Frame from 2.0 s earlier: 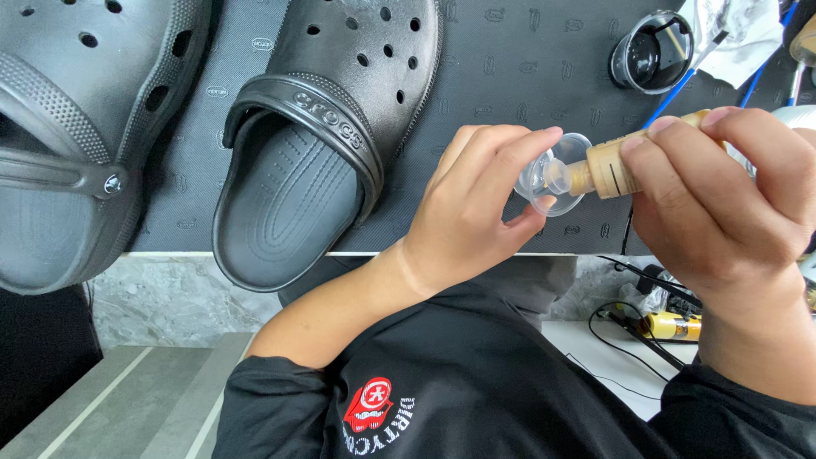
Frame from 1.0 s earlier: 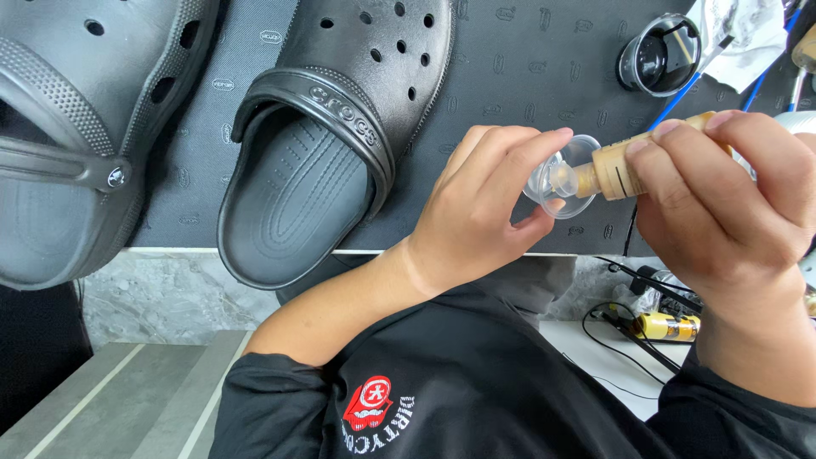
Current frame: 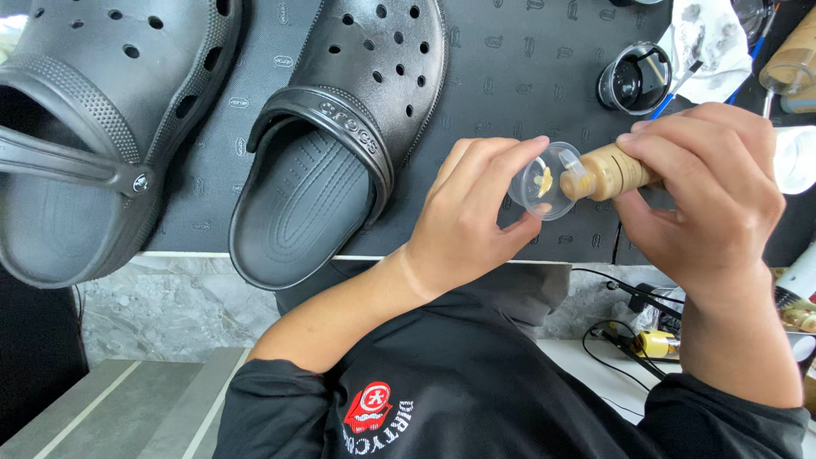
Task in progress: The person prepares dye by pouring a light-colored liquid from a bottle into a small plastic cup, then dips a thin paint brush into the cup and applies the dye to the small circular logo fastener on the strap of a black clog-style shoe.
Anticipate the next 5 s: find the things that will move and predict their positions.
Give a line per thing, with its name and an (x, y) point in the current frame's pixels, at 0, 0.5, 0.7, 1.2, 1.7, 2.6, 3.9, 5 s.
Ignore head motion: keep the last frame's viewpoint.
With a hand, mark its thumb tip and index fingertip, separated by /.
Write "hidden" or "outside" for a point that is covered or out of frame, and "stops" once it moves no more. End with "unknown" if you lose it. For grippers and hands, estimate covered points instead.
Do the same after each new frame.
small clear plastic cup: (546, 181) (557, 171) (565, 173) (575, 185) (571, 188) (565, 176) stops
beige flip-cap dye bottle: (621, 170) (630, 166) (664, 97) (610, 22) (589, 34) (578, 35) stops
stack of translucent white cups: (796, 158) (796, 158) (796, 158) (796, 158) (796, 158) (772, 172) (751, 182) (751, 182)
blue fine-tipped paintbrush: (750, 61) (750, 61) (750, 61) (750, 61) (750, 61) (750, 61) (750, 61) (810, 116)
left hand: (535, 208)/(541, 141) (541, 202)/(545, 130) (545, 203)/(559, 129) (553, 215)/(578, 143) (551, 220)/(580, 143) (557, 212)/(575, 122) (550, 194)/(576, 123) (553, 205)/(572, 135)
right hand: (623, 166)/(629, 143) (606, 184)/(648, 128) (635, 132)/(688, 76) (617, 55)/(672, 0) (603, 80)/outside (768, 170)/outside (752, 122)/(786, 97) (776, 144)/outside

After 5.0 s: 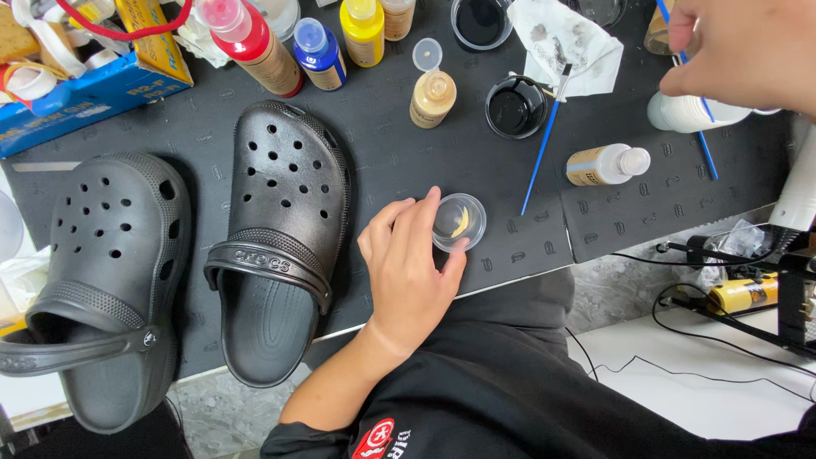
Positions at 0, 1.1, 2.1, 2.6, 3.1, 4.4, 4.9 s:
small clear plastic cup: (456, 222) (443, 214) (447, 216) (447, 215) (445, 217) (443, 213) (439, 213)
blue fine-tipped paintbrush: (682, 55) (500, 190) (479, 192) (478, 192) (478, 193) (499, 188) (493, 191)
left hand: (459, 242)/(435, 193) (440, 239)/(431, 195) (447, 240)/(432, 196) (446, 239)/(433, 195) (446, 239)/(432, 198) (447, 234)/(423, 192) (445, 236)/(417, 189)
right hand: (667, 88)/(685, 44) (511, 203)/(508, 200) (488, 209)/(494, 202) (484, 214)/(490, 203) (487, 206)/(494, 201) (489, 199)/(500, 198) (495, 205)/(505, 199)

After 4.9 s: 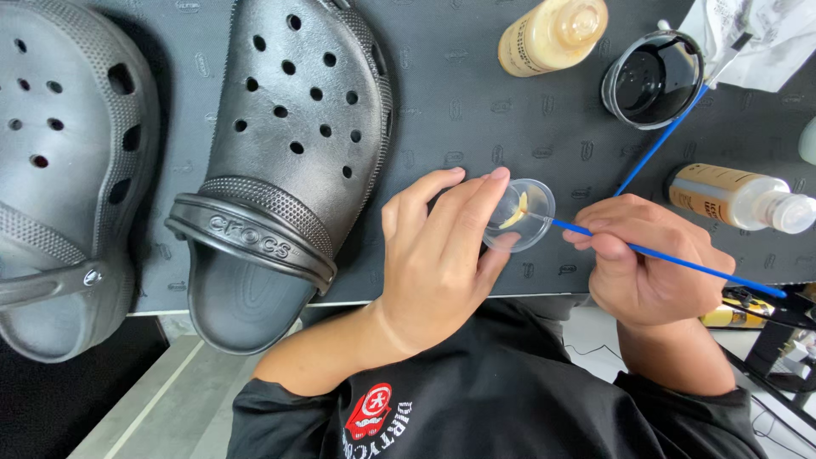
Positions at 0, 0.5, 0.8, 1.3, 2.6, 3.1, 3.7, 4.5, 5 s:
small clear plastic cup: (519, 215) (494, 249) stops
blue fine-tipped paintbrush: (653, 254) (663, 243) (659, 229) (678, 244) (644, 320) (642, 319) (583, 351) (579, 376) (583, 403)
glossy black clog: (287, 163) (287, 163) (268, 163) (290, 157) (386, 174) (352, 163) (389, 195) (401, 195) (403, 195)
left hand: (505, 237)/(502, 174) (410, 369)/(395, 371) (272, 318)/(248, 270) (332, 311)/(294, 238) (304, 326)/(348, 263) (294, 333)/(323, 262) (331, 328)/(355, 248) (344, 318)/(362, 242) (343, 318)/(362, 238)
right hand: (606, 237)/(613, 224) (690, 268)/(667, 230) (720, 256)/(669, 227) (748, 268)/(690, 240) (711, 340)/(650, 297) (692, 344)/(631, 301) (582, 364)/(562, 322) (619, 420)/(580, 344) (592, 433)/(576, 366)

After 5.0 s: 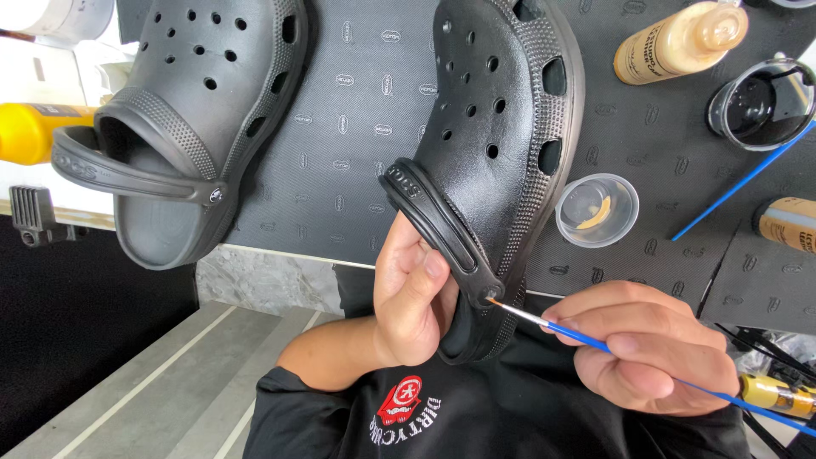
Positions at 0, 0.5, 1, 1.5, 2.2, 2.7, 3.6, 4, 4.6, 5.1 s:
blue fine-tipped paintbrush: (653, 365) (656, 365) (652, 370) (652, 365) (646, 369) (638, 376) (645, 370) (639, 375) (639, 375) (646, 369)
right hand: (663, 387)/(646, 335) (661, 391)/(653, 340) (649, 389)/(640, 337) (645, 376)/(644, 336) (644, 390)/(639, 341) (641, 390)/(630, 341) (659, 400)/(642, 343) (659, 405)/(637, 350) (647, 402)/(635, 347) (666, 403)/(643, 348)

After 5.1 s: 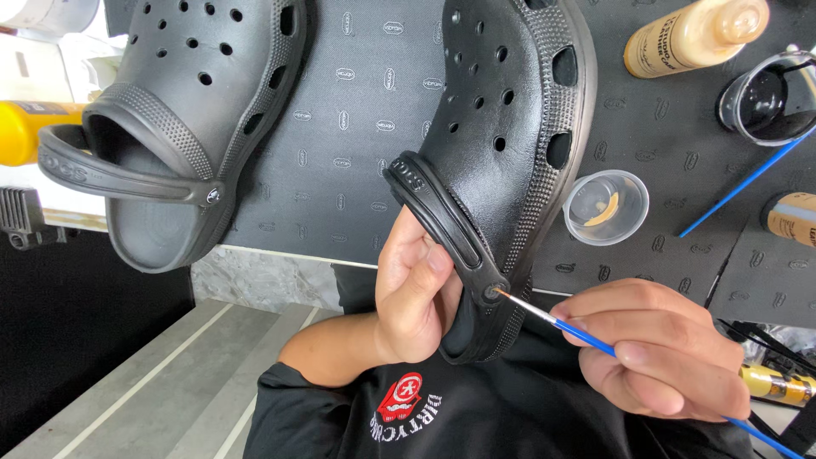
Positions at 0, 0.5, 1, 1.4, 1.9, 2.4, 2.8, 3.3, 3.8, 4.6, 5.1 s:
right hand: (672, 406)/(649, 348) (664, 410)/(646, 352) (640, 402)/(640, 352) (644, 408)/(642, 354) (665, 412)/(641, 350) (652, 407)/(641, 352) (682, 417)/(648, 355) (675, 411)/(652, 354) (668, 409)/(649, 353) (681, 417)/(651, 351) (674, 426)/(651, 357)

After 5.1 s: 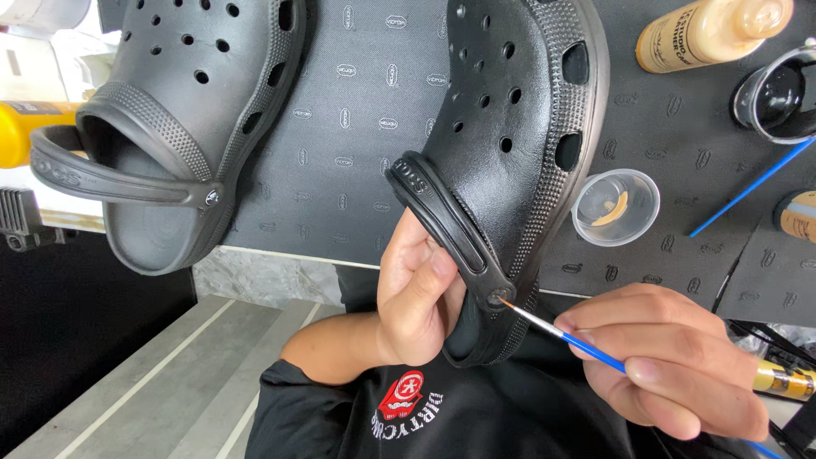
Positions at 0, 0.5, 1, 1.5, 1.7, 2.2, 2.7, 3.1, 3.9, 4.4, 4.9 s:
blue fine-tipped paintbrush: (650, 384) (644, 382) (645, 388) (668, 376) (691, 332) (760, 377) (671, 353) (654, 349) (651, 365) stops
glossy black clog: (504, 168) (504, 170) (504, 170) (501, 171) (501, 173) (523, 179) (517, 174) (524, 171) (534, 172) stops
left hand: (440, 252)/(469, 206) (438, 255)/(467, 201) (439, 256)/(468, 210) (439, 254)/(467, 194) (437, 253)/(465, 195) (439, 257)/(476, 188) (443, 265)/(470, 196) (447, 263)/(475, 195) (458, 265)/(481, 194) stops
right hand: (681, 434)/(657, 362) (678, 430)/(652, 361) (675, 438)/(651, 364) (726, 425)/(681, 355) (795, 371)/(731, 308) (760, 382)/(785, 356) (668, 366)/(672, 331) (650, 366)/(640, 331) (649, 394)/(637, 346) (659, 398)/(644, 349) (654, 404)/(646, 355)

